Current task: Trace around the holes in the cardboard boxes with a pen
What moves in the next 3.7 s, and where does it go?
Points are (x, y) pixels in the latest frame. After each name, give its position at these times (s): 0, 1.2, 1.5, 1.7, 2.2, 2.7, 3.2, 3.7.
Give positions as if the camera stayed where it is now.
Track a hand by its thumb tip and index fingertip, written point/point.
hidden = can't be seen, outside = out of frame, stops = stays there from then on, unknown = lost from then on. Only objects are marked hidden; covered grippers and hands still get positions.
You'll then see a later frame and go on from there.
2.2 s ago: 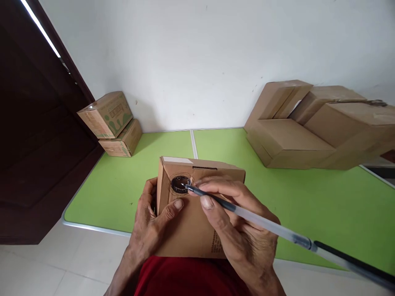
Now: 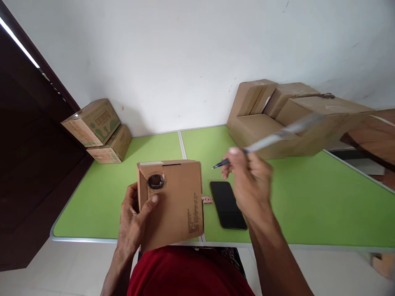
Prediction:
small brown cardboard box with a round hole: (172, 203) (164, 204) (163, 203) (163, 203) (167, 203) (172, 202) (172, 204) (176, 203)
black and clear pen: (265, 142) (192, 173) (192, 173) (192, 173) hidden hidden hidden hidden
black smartphone: (227, 205) (226, 204) (228, 211) (238, 229) (162, 213) (159, 204) (225, 204) (226, 206)
left hand: (159, 193)/(149, 186) (150, 197)/(142, 190) stops
right hand: (221, 153)/(214, 164) (220, 211)/(237, 210) (226, 218)/(228, 215) (239, 234)/(234, 226) (194, 192)/(160, 209) (188, 189)/(161, 198) (235, 190)/(223, 197) (231, 196)/(229, 210)

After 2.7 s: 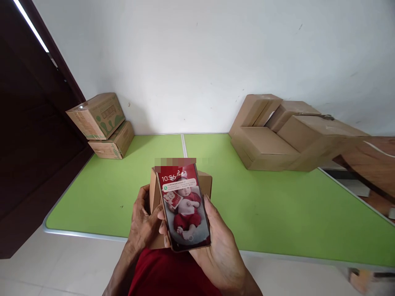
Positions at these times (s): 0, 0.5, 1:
black smartphone: (184, 206) (231, 210) (225, 212)
right hand: (200, 192)/(169, 199) (239, 198)/(225, 203) (231, 203)/(228, 216)

